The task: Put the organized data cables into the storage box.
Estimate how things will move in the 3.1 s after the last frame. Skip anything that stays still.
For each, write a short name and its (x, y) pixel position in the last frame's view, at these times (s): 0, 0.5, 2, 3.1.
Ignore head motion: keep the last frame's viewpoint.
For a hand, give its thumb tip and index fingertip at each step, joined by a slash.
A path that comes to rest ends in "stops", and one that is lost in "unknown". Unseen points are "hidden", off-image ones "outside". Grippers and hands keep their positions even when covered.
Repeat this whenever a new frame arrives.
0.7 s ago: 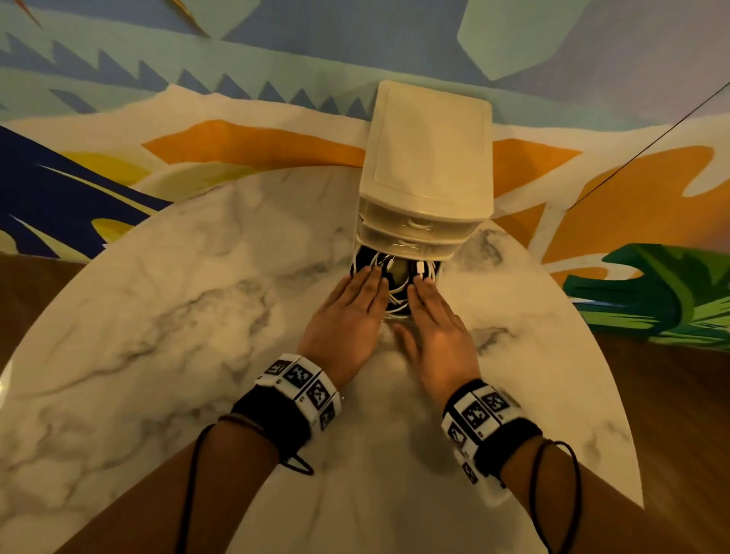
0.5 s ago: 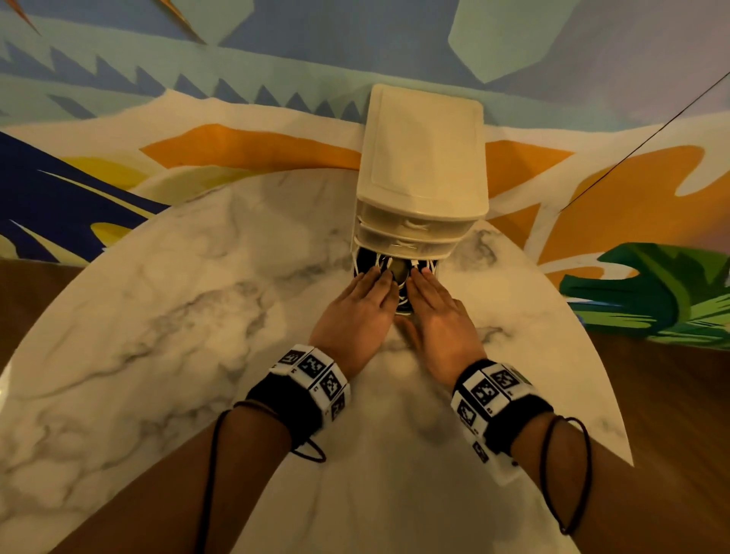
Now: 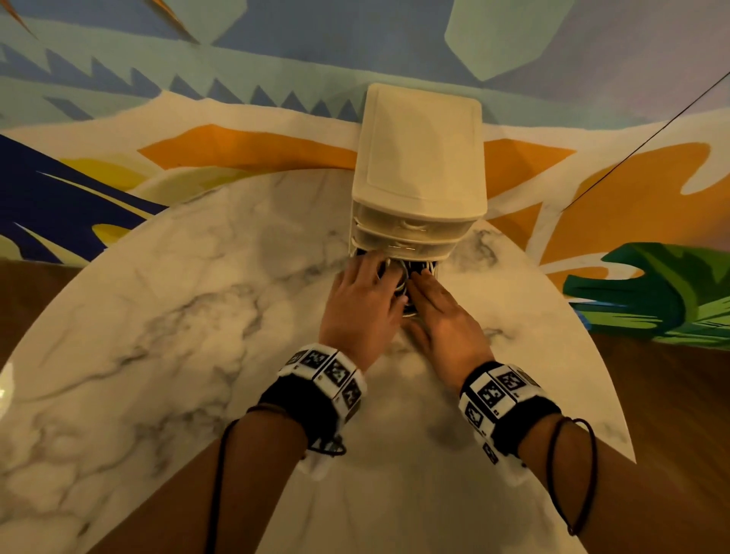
small clear plastic drawer: (398, 292) (397, 290) (401, 285) (402, 276)
left hand: (398, 301)/(394, 275) (404, 307)/(381, 263) (386, 298)/(385, 292) (383, 289)/(386, 285)
right hand: (401, 321)/(409, 282) (399, 310)/(405, 277) (410, 287)/(412, 283) (419, 293)/(422, 281)

